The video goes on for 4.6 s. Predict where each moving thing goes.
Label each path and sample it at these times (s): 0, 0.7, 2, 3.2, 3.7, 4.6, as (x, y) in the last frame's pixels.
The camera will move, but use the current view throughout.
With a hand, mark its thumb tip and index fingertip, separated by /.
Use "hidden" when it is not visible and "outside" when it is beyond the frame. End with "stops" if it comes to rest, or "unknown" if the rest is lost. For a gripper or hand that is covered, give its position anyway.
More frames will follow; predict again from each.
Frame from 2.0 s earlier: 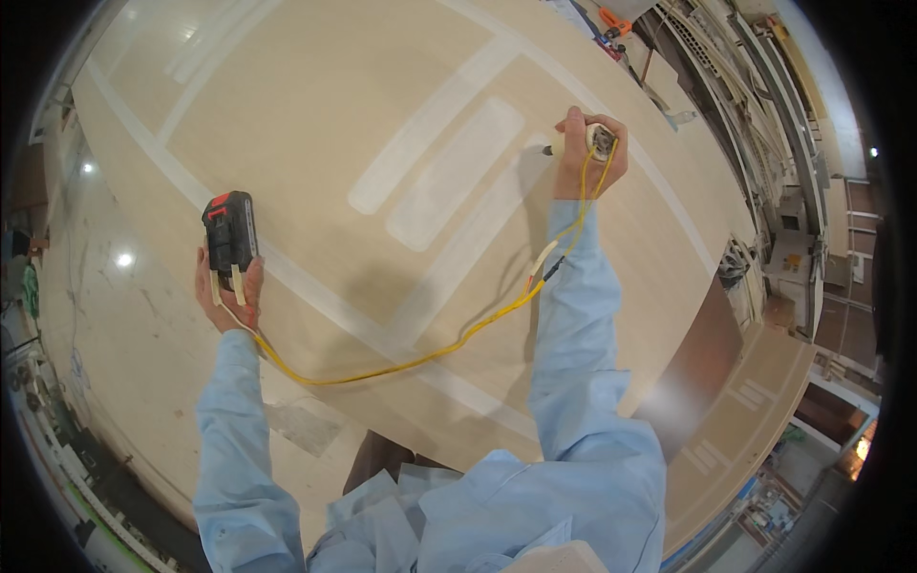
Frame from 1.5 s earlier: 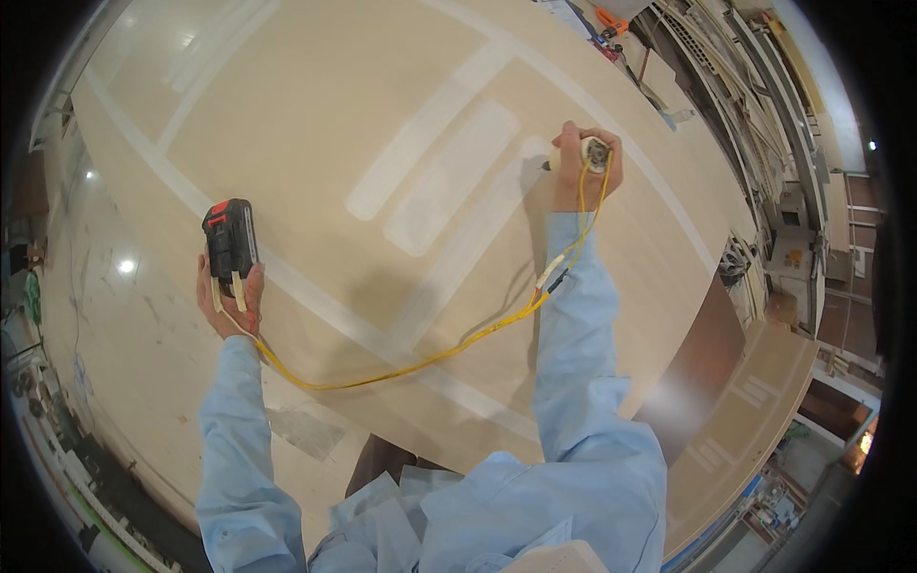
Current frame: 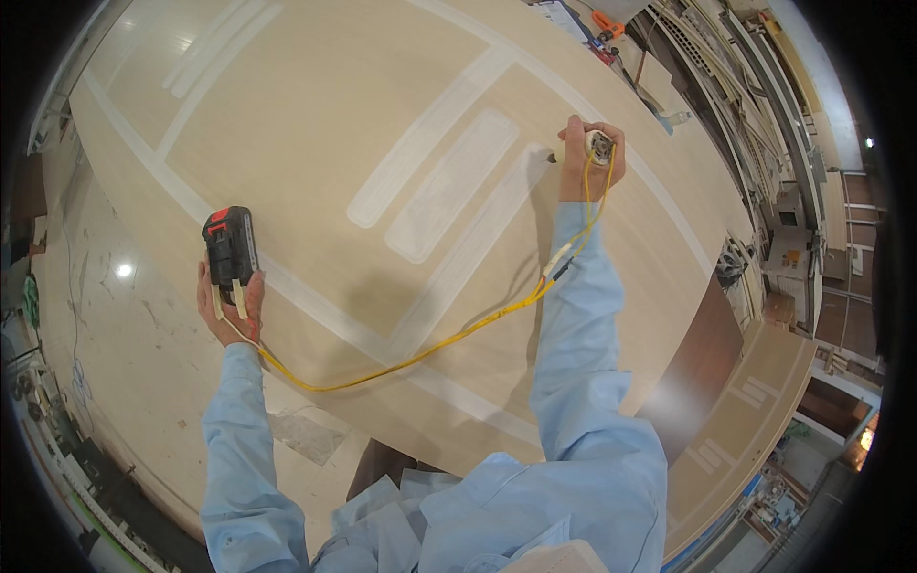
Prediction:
cream handheld rotary tool with yellow wires: (592, 149) (589, 148) (554, 118) (541, 97) (530, 95) (550, 122)
right hand: (572, 117)/(587, 128) (568, 121)/(584, 130) (532, 91)/(547, 98) (516, 69)/(534, 76) (506, 69)/(525, 74) (525, 91)/(541, 97)

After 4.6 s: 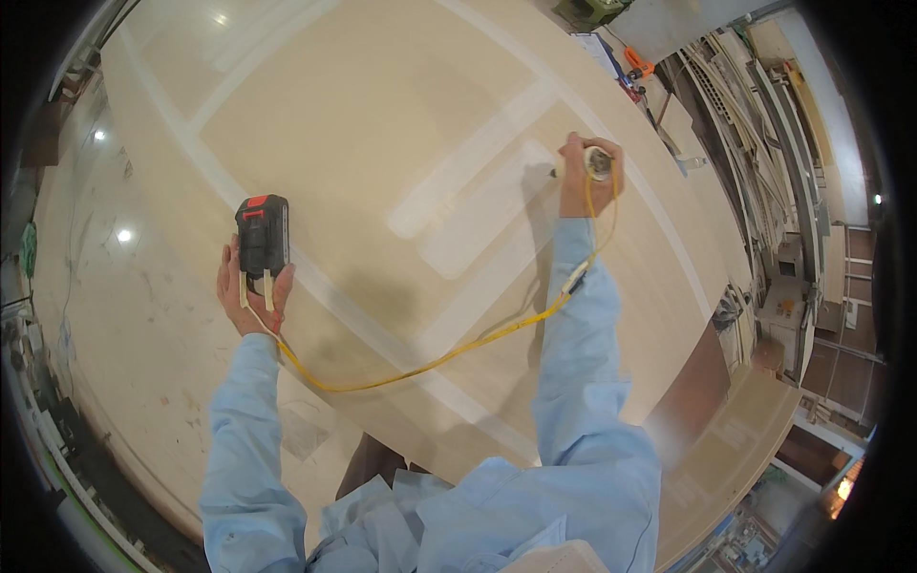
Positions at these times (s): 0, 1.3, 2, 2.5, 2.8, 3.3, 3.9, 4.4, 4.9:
cream handheld rotary tool with yellow wires: (590, 165) (586, 176) (574, 154) (560, 149) (563, 151) (585, 181) (553, 162) (569, 194) (554, 181)
right hand: (573, 132)/(586, 140) (570, 146)/(582, 154) (552, 123)/(568, 133) (537, 124)/(552, 129) (542, 121)/(558, 128) (565, 151)/(579, 159) (531, 132)/(547, 136) (550, 163)/(565, 170) (533, 152)/(552, 156)

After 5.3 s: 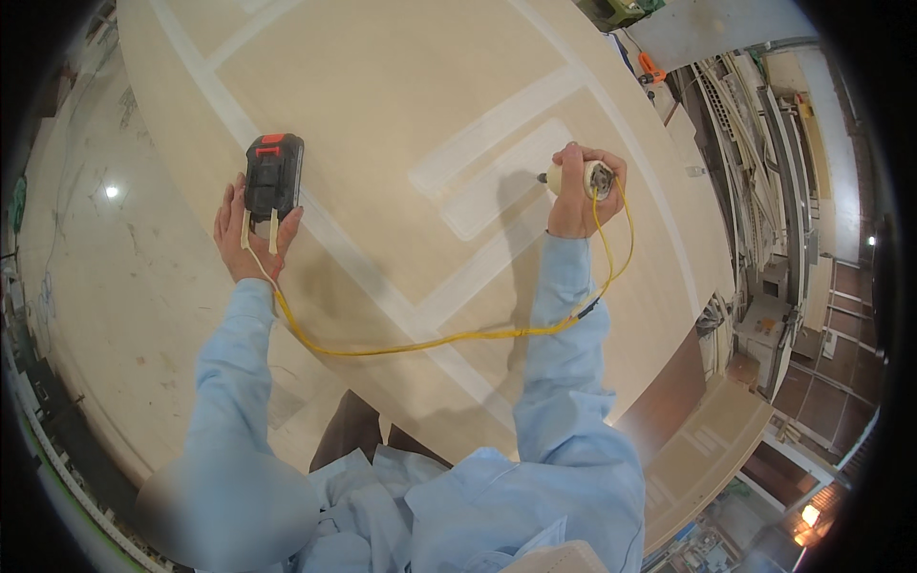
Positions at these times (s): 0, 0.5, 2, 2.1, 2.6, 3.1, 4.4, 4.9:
cream handheld rotary tool with yellow wires: (582, 179) (566, 181) (551, 176) (545, 172) (546, 205) (526, 181) (541, 221) (524, 235)
right hand: (568, 146)/(585, 154) (551, 152)/(566, 158) (533, 145)/(549, 150) (530, 143)/(545, 148) (536, 176)/(550, 178) (512, 150)/(529, 154) (522, 188)/(538, 190) (508, 208)/(527, 208)

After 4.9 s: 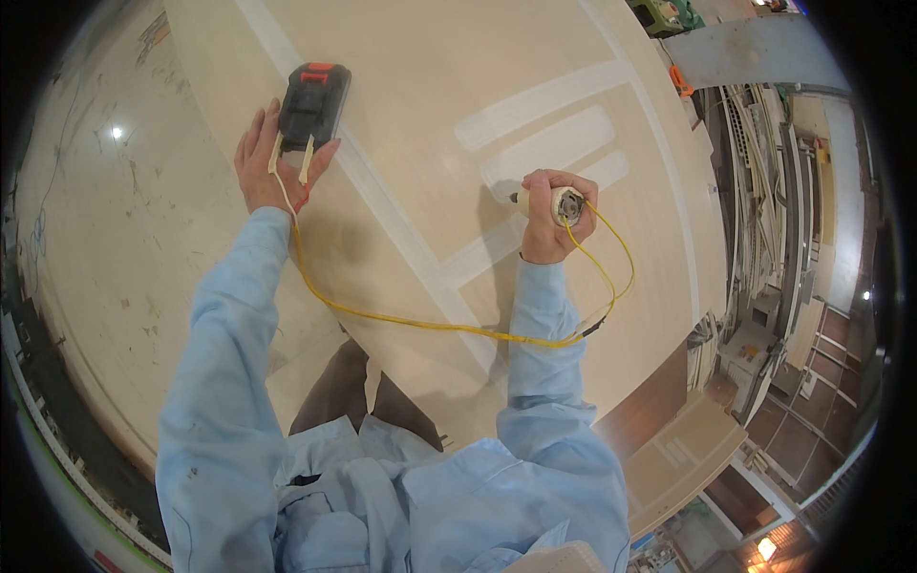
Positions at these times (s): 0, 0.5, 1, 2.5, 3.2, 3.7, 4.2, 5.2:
cream handheld rotary tool with yellow wires: (552, 203) (543, 176) (560, 192) (532, 304) (523, 279) (499, 252) (479, 244) (497, 235)
black and red battery pack: (314, 106) (315, 104) (313, 108) (283, 65) hidden hidden hidden hidden
left hand: (324, 144)/(286, 109) (329, 144)/(284, 107) (326, 147)/(285, 108) (286, 63)/(272, 42) (338, 76)/(295, 37) (315, 67)/(262, 39) stops
right hand: (539, 175)/(557, 178) (531, 148)/(548, 151) (546, 162)/(562, 166) (523, 273)/(550, 281) (512, 248)/(540, 252) (484, 222)/(513, 224) (460, 213)/(494, 212) (476, 204)/(514, 206)

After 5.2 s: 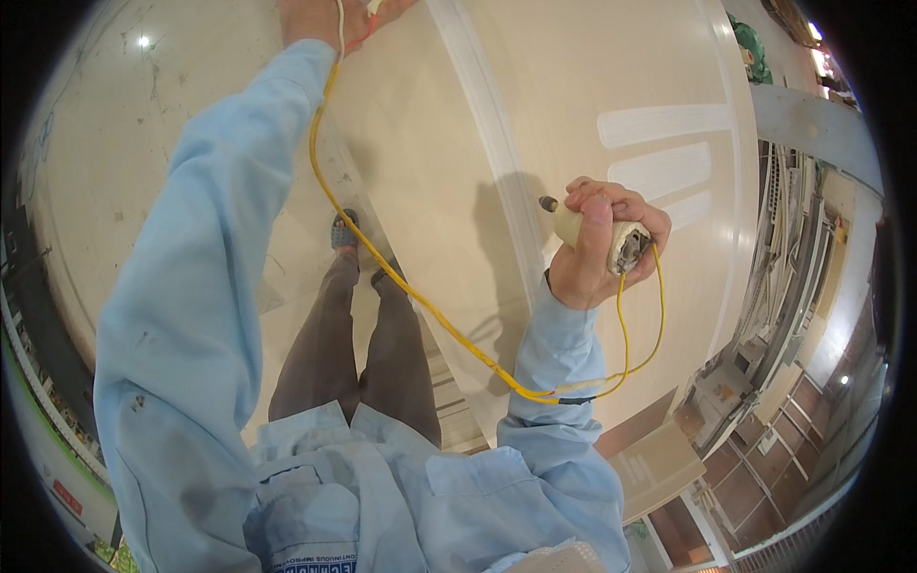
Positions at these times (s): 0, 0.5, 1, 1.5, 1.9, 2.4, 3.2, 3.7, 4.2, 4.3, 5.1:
cream handheld rotary tool with yellow wires: (596, 235) (590, 205) (572, 191) (589, 165) (541, 130) (535, 110) (559, 80) (553, 64) (506, 46) (524, 44) (504, 7)
right hand: (586, 198)/(619, 211) (584, 164)/(614, 174) (556, 145)/(591, 154) (574, 117)/(610, 130) (516, 92)/(546, 99) (514, 74)/(545, 78) (529, 42)/(560, 47) (522, 22)/(553, 30) (472, 11)/(503, 13) (485, 5)/(517, 8) outside

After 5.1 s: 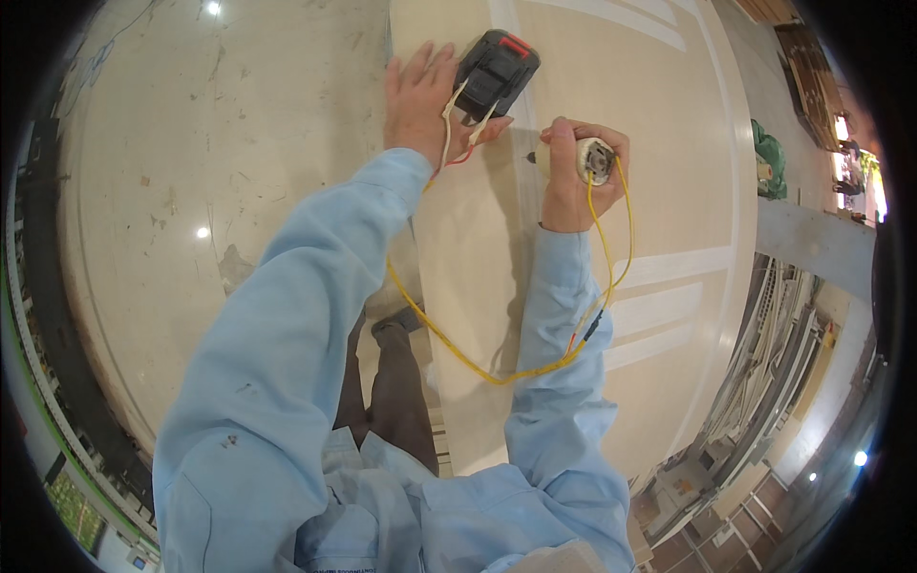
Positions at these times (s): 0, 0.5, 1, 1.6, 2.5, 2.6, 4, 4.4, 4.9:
cream handheld rotary tool with yellow wires: (580, 159) (593, 160) (600, 143) (589, 116) (647, 348) (634, 329) (639, 318) (637, 316) (653, 312)
black and red battery pack: (494, 74) (496, 74) (492, 71) (490, 69) outside outside outside stops
left hand: (505, 125)/(453, 48) (503, 125)/(453, 50) (498, 120)/(450, 52) (497, 120)/(447, 54) (449, 13)/outside outside (423, 12)/outside (438, 20)/outside (435, 20)/(412, 0)
right hand: (556, 122)/(578, 129) (569, 122)/(589, 129) (580, 106)/(600, 114) (562, 78)/(580, 85) (662, 325)/(662, 335) (646, 309)/(649, 320) (648, 292)/(653, 303) (648, 289)/(653, 301) (663, 287)/(665, 299)

